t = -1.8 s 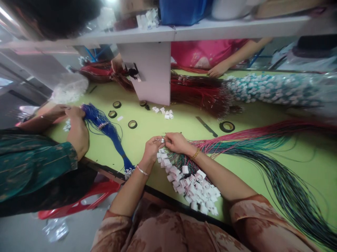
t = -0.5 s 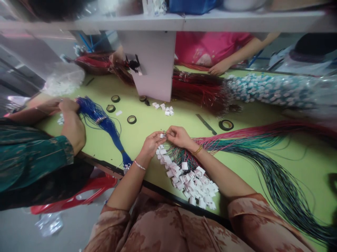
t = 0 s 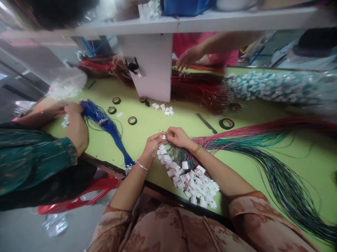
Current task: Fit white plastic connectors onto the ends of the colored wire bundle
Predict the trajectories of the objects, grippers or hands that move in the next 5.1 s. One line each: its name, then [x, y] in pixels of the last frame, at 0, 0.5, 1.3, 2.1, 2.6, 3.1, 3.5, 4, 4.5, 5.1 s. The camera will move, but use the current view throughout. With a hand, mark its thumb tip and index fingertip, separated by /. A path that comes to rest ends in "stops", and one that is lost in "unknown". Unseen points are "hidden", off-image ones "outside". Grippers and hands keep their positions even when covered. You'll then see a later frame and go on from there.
small white plastic connector: hidden hidden [160, 122] [163, 133] [161, 136] [161, 135] [160, 134] [160, 134] [161, 133] [164, 134]
left hand: [165, 136]/[165, 135] [159, 135]/[160, 138] [162, 120]/[160, 120] [164, 132]/[162, 131] [162, 134]/[161, 134] [161, 135]/[159, 133] [160, 133]/[158, 131] [161, 132]/[159, 132] [162, 132]/[161, 132] [164, 133]/[162, 132]
right hand: [166, 136]/[168, 138] [166, 132]/[166, 132] [167, 128]/[168, 130] [164, 133]/[166, 136] [167, 131]/[167, 133] [169, 130]/[169, 130] [167, 132]/[167, 132] [167, 134]/[166, 135] [166, 135]/[166, 137] [173, 126]/[175, 127]

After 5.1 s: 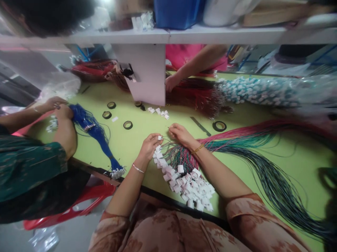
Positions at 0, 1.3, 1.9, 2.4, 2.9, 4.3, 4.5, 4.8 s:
red, green and black wire bundle with white connectors: [203, 144] [203, 144] [206, 154] [205, 153] [204, 155] [205, 153] [204, 155] [204, 157]
black tape roll: [219, 126] [219, 126] [219, 126] [219, 126] [219, 126] [211, 133] [203, 143] [203, 144]
left hand: [160, 136]/[158, 136] [163, 139]/[163, 138] [189, 148]/[181, 135] [187, 154]/[188, 150] [186, 155]/[190, 152] [199, 141]/[199, 138] [202, 149]/[201, 150] [199, 146]/[199, 146]
right hand: [169, 129]/[171, 130] [166, 138]/[166, 140] [198, 152]/[201, 146] [198, 153]/[201, 147] [200, 152]/[204, 150] [218, 127]/[210, 138] [206, 134]/[200, 146] [205, 134]/[202, 146]

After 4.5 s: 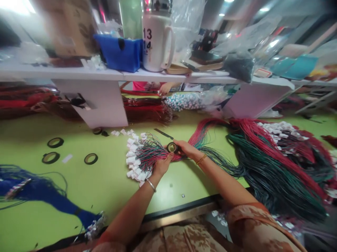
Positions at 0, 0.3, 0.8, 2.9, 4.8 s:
red, green and black wire bundle with white connectors: [177, 157] [177, 158] [169, 156] [176, 154] [186, 157]
black tape roll: [172, 148] [172, 149] [179, 154] [170, 146] [194, 133]
left hand: [173, 153]/[172, 154] [171, 151]/[170, 152] [161, 147]/[163, 151] unknown
right hand: [172, 140]/[171, 151] [170, 141]/[172, 150] [175, 144]/[182, 152] [164, 142]/[169, 144] [187, 161]/[188, 159]

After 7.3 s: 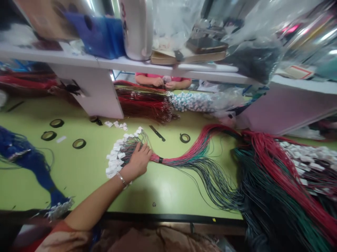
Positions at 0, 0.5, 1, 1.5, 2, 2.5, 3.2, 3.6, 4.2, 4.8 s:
red, green and black wire bundle with white connectors: [164, 161] [159, 169] [158, 167] [158, 167] [158, 167] [158, 167] [158, 167] [158, 167] [159, 177] [158, 176]
clear plastic bag of yellow parts: hidden [161, 144] [151, 139] [153, 137] [158, 133] [163, 132] [158, 133] [161, 133] stops
left hand: [146, 160]/[153, 152] [139, 173]/[145, 163] [142, 152]/[139, 141] [142, 138]/[144, 130] [145, 150]/[150, 134] [147, 144]/[148, 141] [149, 138]/[149, 141] [150, 137]/[145, 129] [128, 190]/[138, 174] [137, 233]/[139, 214]

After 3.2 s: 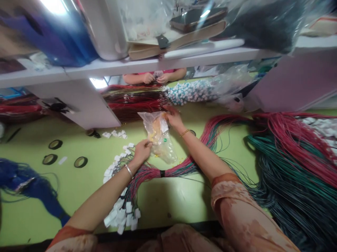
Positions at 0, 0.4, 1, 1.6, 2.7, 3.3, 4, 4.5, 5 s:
red, green and black wire bundle with white connectors: [166, 173] [166, 173] [169, 184] [168, 183] [166, 184] [166, 187] [164, 186] [166, 183] [161, 187]
left hand: [151, 144]/[152, 147] [152, 143]/[145, 134] [138, 207]/[145, 188] outside/[155, 232] [117, 204]/[124, 191] [131, 187]/[124, 179] [138, 185]/[134, 171] [140, 184]/[139, 180] [129, 194]/[130, 188]
right hand: [165, 113]/[162, 108] [171, 125]/[176, 118] [188, 173]/[192, 176] [125, 206]/[123, 203] [135, 170]/[138, 171] [128, 207]/[127, 199] [166, 167]/[167, 168] [159, 170]/[161, 167] [149, 167]/[149, 167]

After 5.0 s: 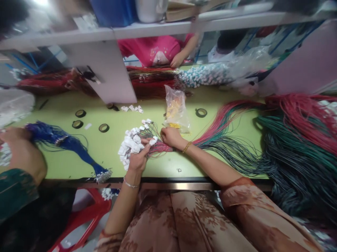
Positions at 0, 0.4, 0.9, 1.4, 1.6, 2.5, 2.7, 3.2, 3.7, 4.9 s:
red, green and black wire bundle with white connectors: [174, 148] [171, 147] [173, 147] [174, 147] [175, 148] [180, 147] stops
left hand: [151, 143]/[150, 142] [152, 144]/[152, 141] [153, 145]/[153, 142] [155, 147]/[155, 143] [155, 147]/[154, 144] stops
right hand: [163, 135]/[163, 136] [162, 133]/[164, 133] [163, 136]/[163, 139] [162, 142]/[160, 141] [162, 143]/[159, 144] [164, 142]/[162, 143] [162, 143]/[161, 143] [163, 141]/[162, 141] [163, 141]/[161, 140] [162, 144]/[159, 141]

